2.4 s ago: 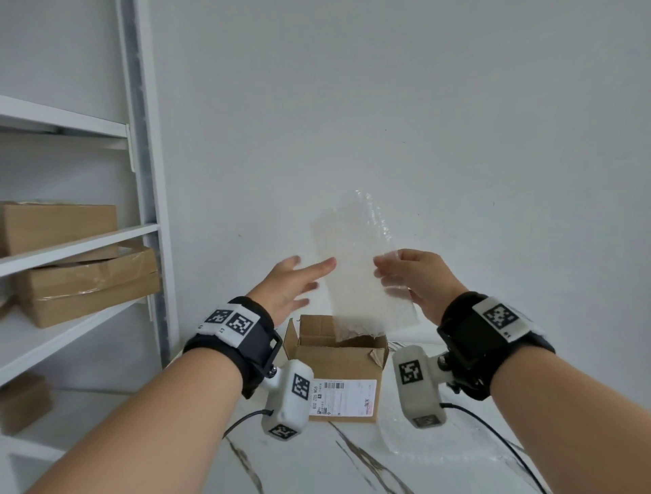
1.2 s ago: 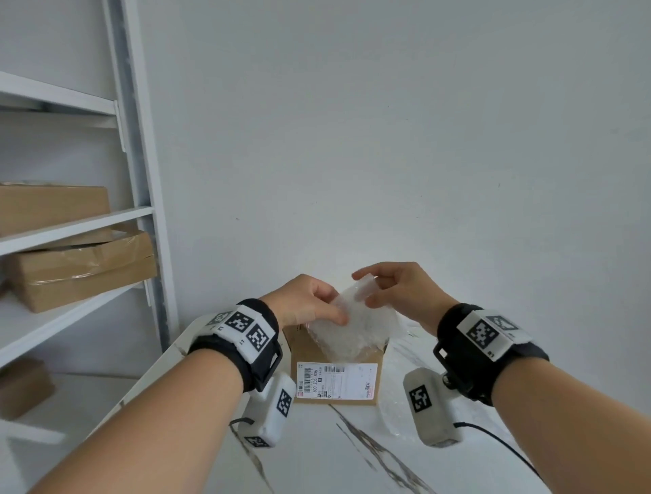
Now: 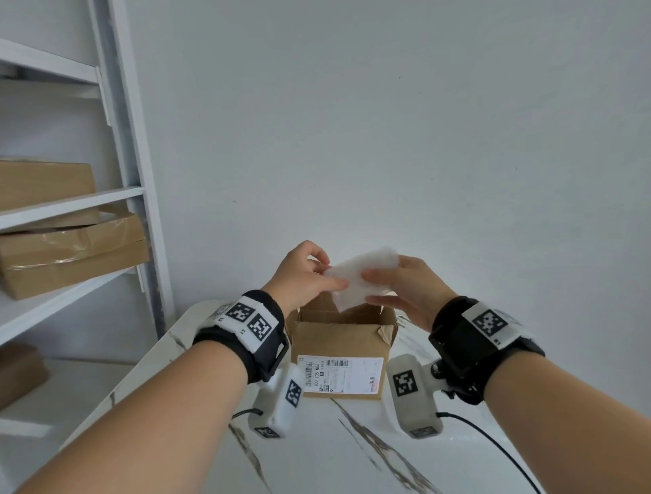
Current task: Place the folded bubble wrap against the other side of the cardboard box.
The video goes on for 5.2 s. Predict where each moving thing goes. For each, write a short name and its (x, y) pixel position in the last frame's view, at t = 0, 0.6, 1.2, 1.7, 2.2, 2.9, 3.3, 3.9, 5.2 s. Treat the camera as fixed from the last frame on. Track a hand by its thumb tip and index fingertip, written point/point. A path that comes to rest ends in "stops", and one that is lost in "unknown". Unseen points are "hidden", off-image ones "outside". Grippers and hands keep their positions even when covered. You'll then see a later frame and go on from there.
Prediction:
small cardboard box: (342, 351) (342, 351) (346, 365) (349, 362) (345, 358) (339, 359) (335, 360) (341, 363) (329, 362)
bubble wrap sheet: (362, 277) (369, 346) (370, 357) (370, 357) (361, 347) (344, 334) (340, 331) (339, 340) (323, 352)
left hand: (347, 283)/(330, 265) (298, 328)/(310, 306) (331, 321)/(311, 336) (334, 324)/(303, 334) (331, 318)/(300, 324) (325, 317)/(297, 322) (320, 317)/(301, 326) (325, 321)/(315, 331) (321, 319)/(303, 328)
right hand: (361, 274)/(358, 266) (366, 342)/(373, 344) (381, 342)/(377, 341) (375, 370)/(365, 346) (368, 358)/(350, 338) (342, 335)/(356, 349) (333, 335)/(348, 339) (355, 345)/(359, 345) (324, 342)/(326, 349)

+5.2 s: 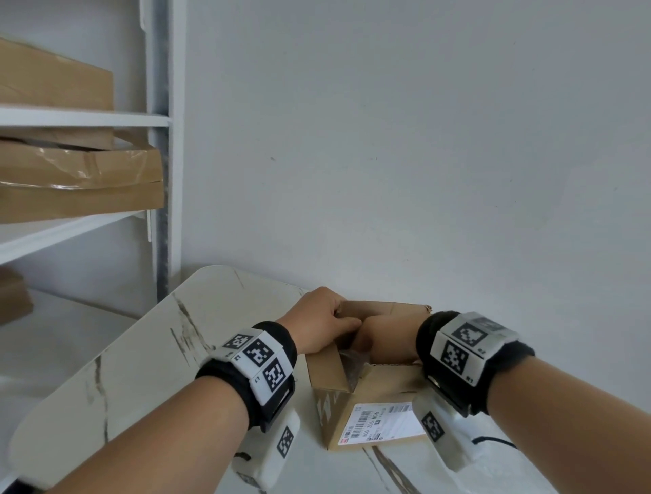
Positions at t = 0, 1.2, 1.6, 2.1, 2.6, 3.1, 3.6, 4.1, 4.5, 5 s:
small cardboard box: (371, 382) (381, 380) (393, 398) (379, 389) (380, 397) (379, 401) (397, 408) (394, 404) stops
bubble wrap sheet: (355, 361) (364, 347) (378, 360) (361, 356) (373, 361) (386, 366) (400, 373) (380, 366) stops
left hand: (358, 321)/(338, 328) (362, 319)/(345, 332) (349, 333)/(354, 337) (349, 330)/(358, 337) (345, 330)/(349, 342) (346, 331)/(349, 342) (349, 336)/(367, 347) (349, 339)/(373, 347) (345, 338)/(356, 351) (350, 339)/(378, 350)
right hand: (360, 351)/(357, 357) (401, 348)/(394, 353) (406, 345)/(383, 359) (389, 362)/(362, 361) (371, 355)/(368, 377) (358, 370)/(349, 366) (420, 353)/(394, 365) (407, 368)/(393, 366) (407, 364)/(403, 370) (406, 364)/(403, 374)

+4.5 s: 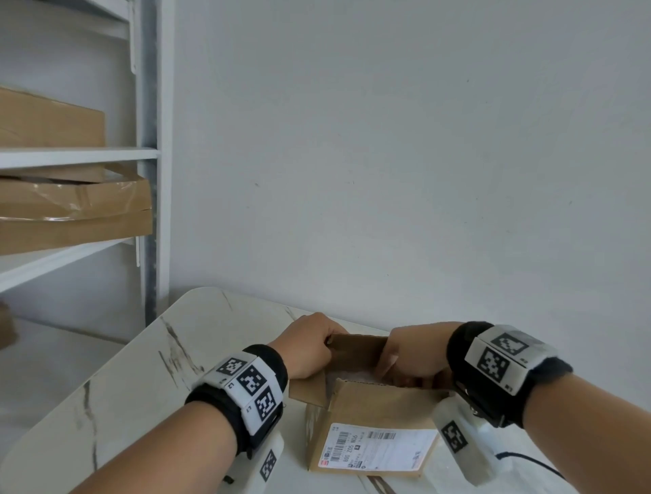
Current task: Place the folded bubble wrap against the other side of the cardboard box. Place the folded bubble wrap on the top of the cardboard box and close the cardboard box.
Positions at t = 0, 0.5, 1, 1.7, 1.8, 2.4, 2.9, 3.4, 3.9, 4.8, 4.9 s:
small cardboard box: (370, 410) (365, 409) (363, 410) (399, 455) (398, 454) (399, 430) (415, 454) stops
bubble wrap sheet: (359, 378) (356, 373) (384, 404) (439, 462) stops
bubble wrap sheet: (488, 477) (488, 477) (488, 477) (488, 477) (488, 477) (488, 477) (458, 459) (504, 352) (451, 393) (474, 316) (484, 346)
left hand: (328, 352)/(338, 364) (332, 353)/(358, 363) (332, 354)/(339, 362) (386, 397)/(370, 341) (376, 425)/(362, 329) (333, 387)/(353, 323) (357, 340)/(355, 312) (427, 265)/(413, 230) (367, 320)/(385, 260) (388, 285)/(403, 276) (373, 298)/(414, 287)
right hand: (385, 375)/(383, 380) (384, 374)/(381, 384) (373, 371)/(362, 370) (395, 415)/(384, 361) (393, 419)/(396, 345) (476, 358)/(456, 344) (447, 429)/(443, 435) (463, 303)/(456, 305) (402, 354)/(408, 264) (462, 290)/(432, 280) (471, 304)/(439, 288)

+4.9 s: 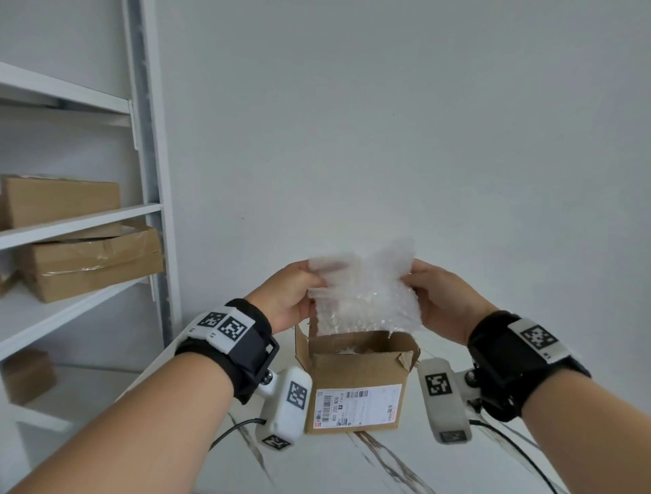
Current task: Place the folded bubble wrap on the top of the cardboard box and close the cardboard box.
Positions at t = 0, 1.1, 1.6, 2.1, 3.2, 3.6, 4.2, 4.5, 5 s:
small cardboard box: (356, 380) (357, 391) (350, 392) (373, 409) (369, 368) (374, 368) (375, 367) (369, 366) (369, 370)
bubble wrap sheet: (364, 290) (384, 347) (397, 326) (382, 313) (366, 365) (365, 365) (370, 364) (362, 361) (362, 364)
left hand: (329, 287)/(353, 273) (348, 391)/(341, 334) (313, 342)/(321, 343) (350, 345)/(349, 348) (339, 327)/(332, 334) (337, 327)/(331, 333) (340, 326)/(334, 334) (337, 326)/(334, 332) (332, 327)/(331, 333)
right hand: (399, 280)/(375, 272) (401, 308)/(400, 307) (430, 305)/(430, 297) (410, 294)/(411, 294) (380, 366)/(382, 363) (376, 377)/(378, 381) (389, 364)/(385, 358) (377, 387)/(377, 358) (371, 368)/(371, 366)

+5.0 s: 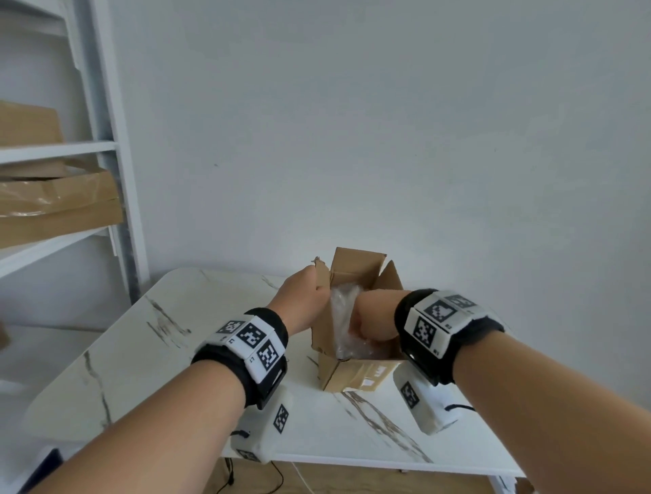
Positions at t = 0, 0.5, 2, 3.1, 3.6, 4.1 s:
small cardboard box: (356, 328) (346, 337) (334, 323) (335, 326) (334, 328) (343, 295)
bubble wrap sheet: (348, 322) (338, 316) (335, 295) (335, 295) hidden hidden
left hand: (317, 285)/(316, 290) (302, 292)/(308, 296) (313, 312)/(307, 301) (320, 307)/(308, 251) (318, 293)/(329, 283) (327, 266)/(332, 258)
right hand: (356, 327)/(356, 325) (362, 296)/(345, 306) (378, 280)/(381, 291) (361, 312)/(384, 268) (357, 308)/(356, 290) (368, 275)/(359, 262)

